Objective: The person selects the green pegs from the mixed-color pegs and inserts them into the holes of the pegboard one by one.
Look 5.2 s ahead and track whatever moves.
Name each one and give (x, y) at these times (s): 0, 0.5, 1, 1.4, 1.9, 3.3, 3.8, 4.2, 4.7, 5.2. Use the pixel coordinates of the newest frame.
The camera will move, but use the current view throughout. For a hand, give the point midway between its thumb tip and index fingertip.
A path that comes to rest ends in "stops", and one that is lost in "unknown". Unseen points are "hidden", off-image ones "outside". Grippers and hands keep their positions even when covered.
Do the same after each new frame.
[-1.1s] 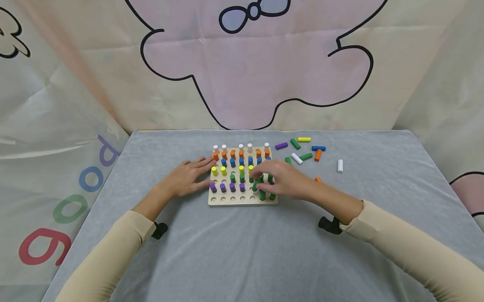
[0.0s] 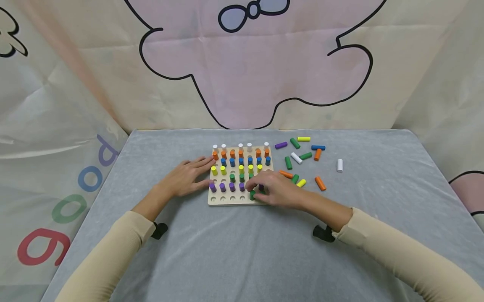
green peg: (306, 156) (306, 156) (306, 156) (306, 156) (306, 156) (304, 154) (302, 153) (297, 149) (277, 153) (260, 166)
right hand: (253, 194) (259, 185) (286, 163) (305, 157) (311, 155) (312, 151) (309, 147) (302, 146) (280, 150) (261, 165)

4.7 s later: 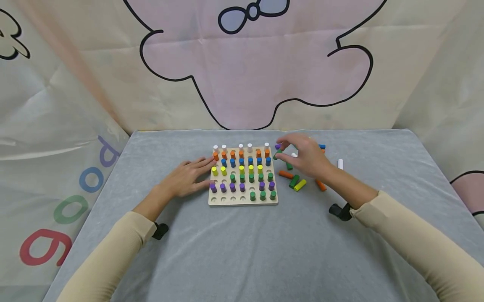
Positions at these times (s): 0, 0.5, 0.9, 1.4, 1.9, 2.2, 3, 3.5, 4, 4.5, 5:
green peg: (278, 154) (260, 167) (250, 180) (245, 189) (244, 195) (243, 195) (243, 195) (253, 214) (253, 214) (258, 221) (257, 221)
right hand: (280, 151) (261, 166) (252, 177) (247, 186) (245, 192) (243, 193) (244, 193) (247, 192) (251, 210) (255, 219) (253, 218)

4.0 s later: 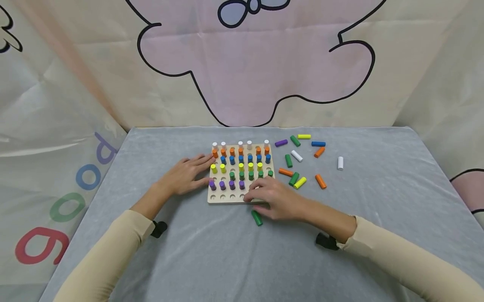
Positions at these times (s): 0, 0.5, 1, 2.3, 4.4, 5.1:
green peg: (256, 218) (259, 219) (257, 219) (246, 201) (242, 194) (242, 194)
right hand: (251, 208) (255, 217) (253, 216) (251, 200) (239, 195) (278, 174)

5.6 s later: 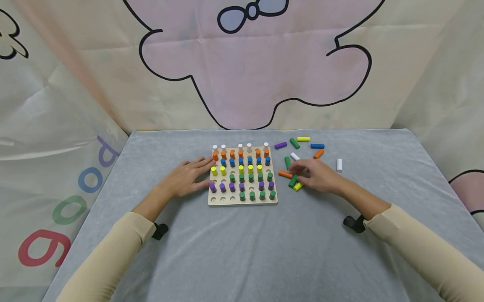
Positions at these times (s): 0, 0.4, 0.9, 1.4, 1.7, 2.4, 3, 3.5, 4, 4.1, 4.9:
green peg: (293, 181) (292, 180) (293, 179) (291, 180) (288, 179) (284, 175) (263, 174) (241, 184) (234, 192) (233, 193) (231, 195)
right hand: (296, 176) (297, 176) (298, 176) (296, 177) (290, 176) (286, 172) (266, 171) (242, 182) (233, 189) (232, 190) (230, 192)

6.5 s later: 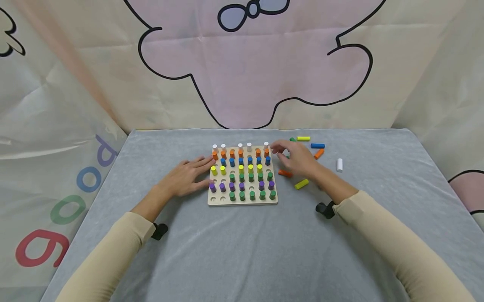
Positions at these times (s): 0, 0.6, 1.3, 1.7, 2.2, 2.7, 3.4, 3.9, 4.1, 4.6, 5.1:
green peg: (288, 163) (288, 163) (286, 161) (285, 160) (282, 159) (278, 157) (261, 159) (241, 172) (234, 179) (223, 191) (223, 195)
right hand: (277, 153) (288, 158) (293, 159) (292, 161) (288, 158) (280, 155) (263, 157) (242, 170) (234, 178) (222, 189) (222, 193)

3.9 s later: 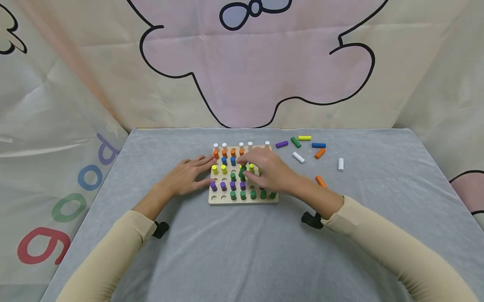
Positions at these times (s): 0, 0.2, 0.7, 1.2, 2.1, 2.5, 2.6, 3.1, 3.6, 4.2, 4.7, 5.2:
green peg: (242, 171) (235, 179) (224, 190) (224, 194) stops
right hand: (243, 170) (235, 178) (224, 188) (224, 192) (222, 194) (226, 188) (236, 174) (276, 141) (296, 138) (304, 142) (305, 141) (310, 140)

